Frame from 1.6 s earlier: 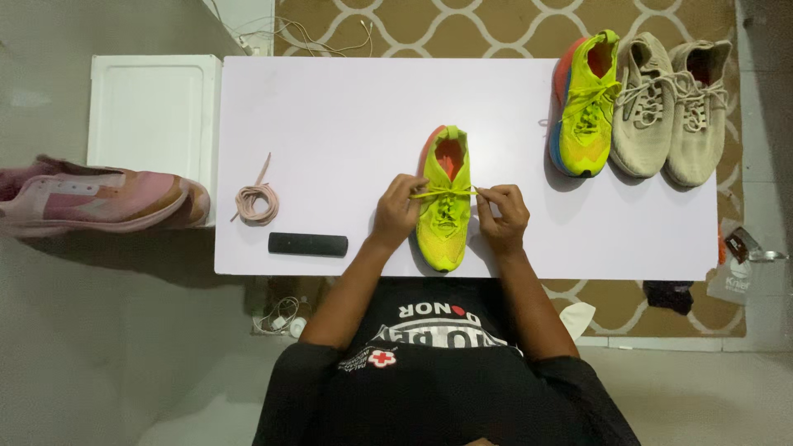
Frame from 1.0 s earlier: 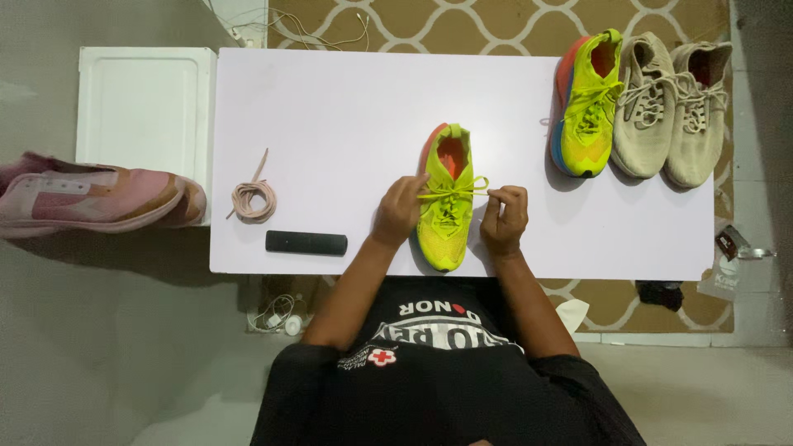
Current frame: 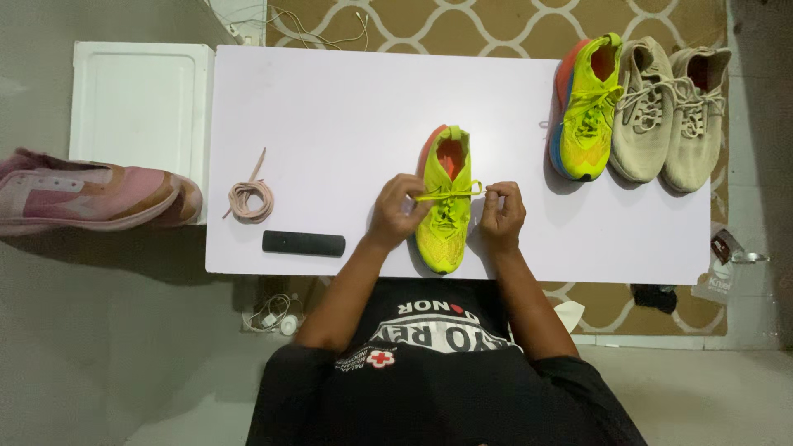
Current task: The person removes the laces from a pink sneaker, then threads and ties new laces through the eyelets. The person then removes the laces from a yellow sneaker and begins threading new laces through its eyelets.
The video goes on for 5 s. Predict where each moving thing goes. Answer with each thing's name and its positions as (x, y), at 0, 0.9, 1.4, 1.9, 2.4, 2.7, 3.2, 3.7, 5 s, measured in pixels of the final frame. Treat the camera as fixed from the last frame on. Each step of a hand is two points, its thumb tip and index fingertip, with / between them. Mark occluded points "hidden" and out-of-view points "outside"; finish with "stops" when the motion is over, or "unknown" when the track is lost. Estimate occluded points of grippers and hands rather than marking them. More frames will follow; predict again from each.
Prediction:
left hand: (434, 200)/(421, 192) (421, 192)/(421, 181) (367, 173)/(365, 162) (435, 197)/(432, 194) (424, 186)/(424, 185) (405, 179)/(405, 179) (448, 199)/(446, 186) (456, 181)/(456, 172) (458, 191)/(460, 180)
right hand: (492, 190)/(489, 190) (516, 190)/(514, 187) (540, 185)/(543, 176) (467, 201)/(473, 196) (470, 198)/(476, 197) (513, 196)/(516, 197) (494, 197)/(502, 185) (474, 205)/(471, 180) (468, 187)/(469, 182)

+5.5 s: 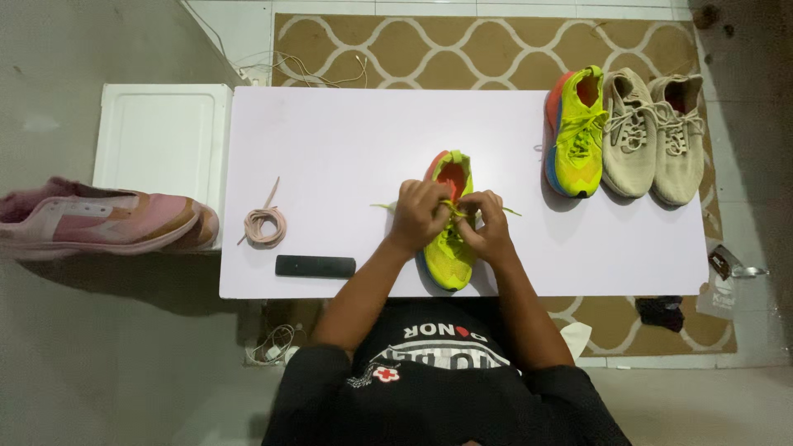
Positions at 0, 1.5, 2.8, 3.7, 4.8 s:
left hand: (442, 202)/(447, 193) (407, 186)/(409, 178) (442, 201)/(438, 198) (455, 216)/(453, 206) (444, 213)/(433, 217)
right hand: (462, 220)/(462, 204) (504, 225)/(512, 212) (473, 205)/(464, 198) (473, 207)/(467, 204) (462, 212)/(468, 204)

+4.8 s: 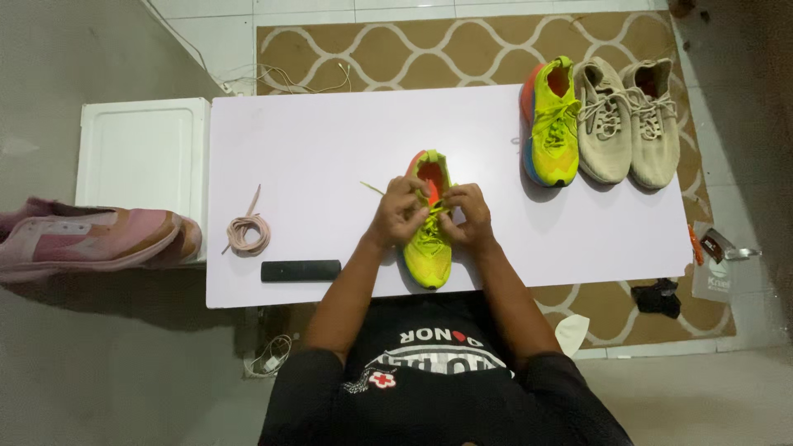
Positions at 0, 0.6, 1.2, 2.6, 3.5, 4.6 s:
left hand: (424, 213)/(414, 218) (443, 220)/(438, 209) (430, 215)/(427, 209) (392, 184)/(386, 171) (395, 191)/(397, 189) (418, 244)/(415, 231)

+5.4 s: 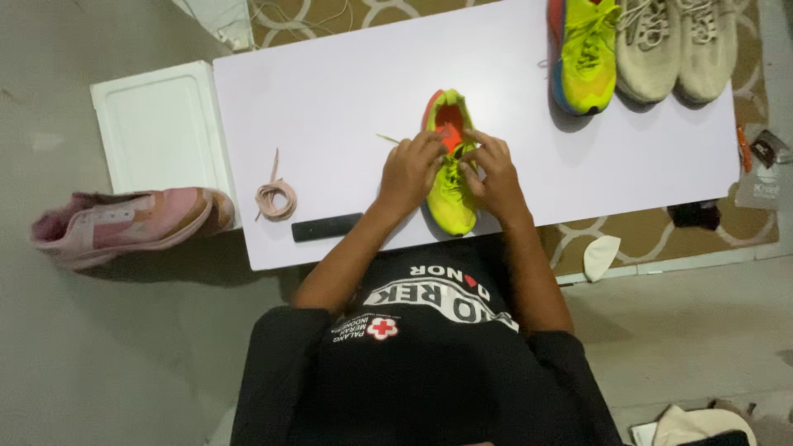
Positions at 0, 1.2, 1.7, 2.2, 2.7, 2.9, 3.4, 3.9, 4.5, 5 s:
right hand: (463, 166)/(466, 159) (465, 164)/(468, 159) (464, 166)/(467, 158) (482, 163)/(484, 158) (452, 168)/(454, 152) (456, 168)/(456, 158) (483, 165)/(487, 152) (454, 163)/(453, 148) (496, 160)/(496, 147) (456, 165)/(451, 151)

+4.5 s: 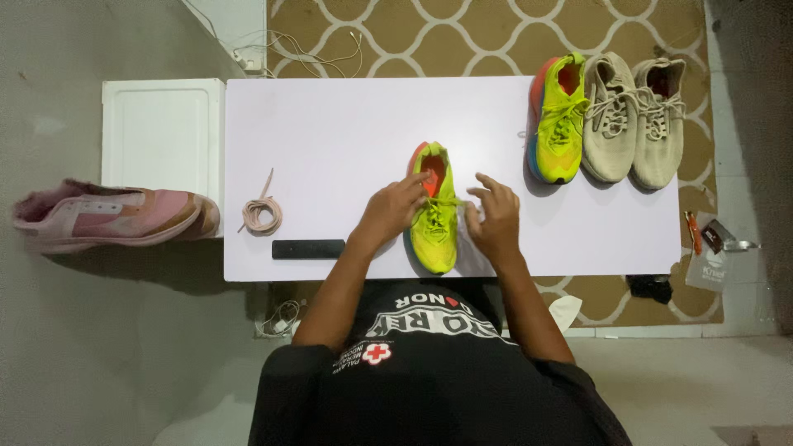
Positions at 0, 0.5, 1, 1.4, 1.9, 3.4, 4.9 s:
right hand: (471, 207)/(471, 195) (434, 206)/(430, 192) (473, 205)/(475, 202) (432, 206)/(430, 194) (433, 203)/(431, 186) (436, 195)/(437, 189) (470, 202)/(468, 188)

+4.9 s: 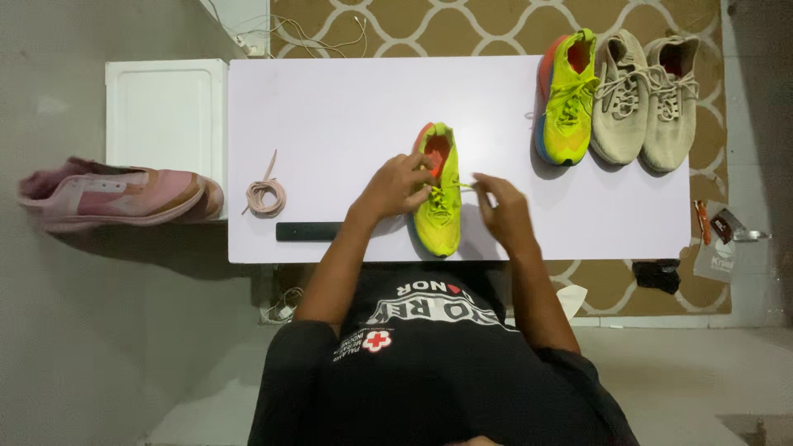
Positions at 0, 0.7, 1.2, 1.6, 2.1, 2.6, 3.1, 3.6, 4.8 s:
left hand: (426, 191)/(428, 184) (413, 181)/(420, 176) (425, 194)/(428, 182) stops
right hand: (478, 190)/(477, 176) (456, 192)/(451, 184) (435, 191)/(436, 182) (470, 193)/(471, 192) (437, 191)/(439, 181) (438, 194)/(436, 176) (484, 195)/(487, 193) (440, 192)/(442, 177) (440, 195)/(444, 184)

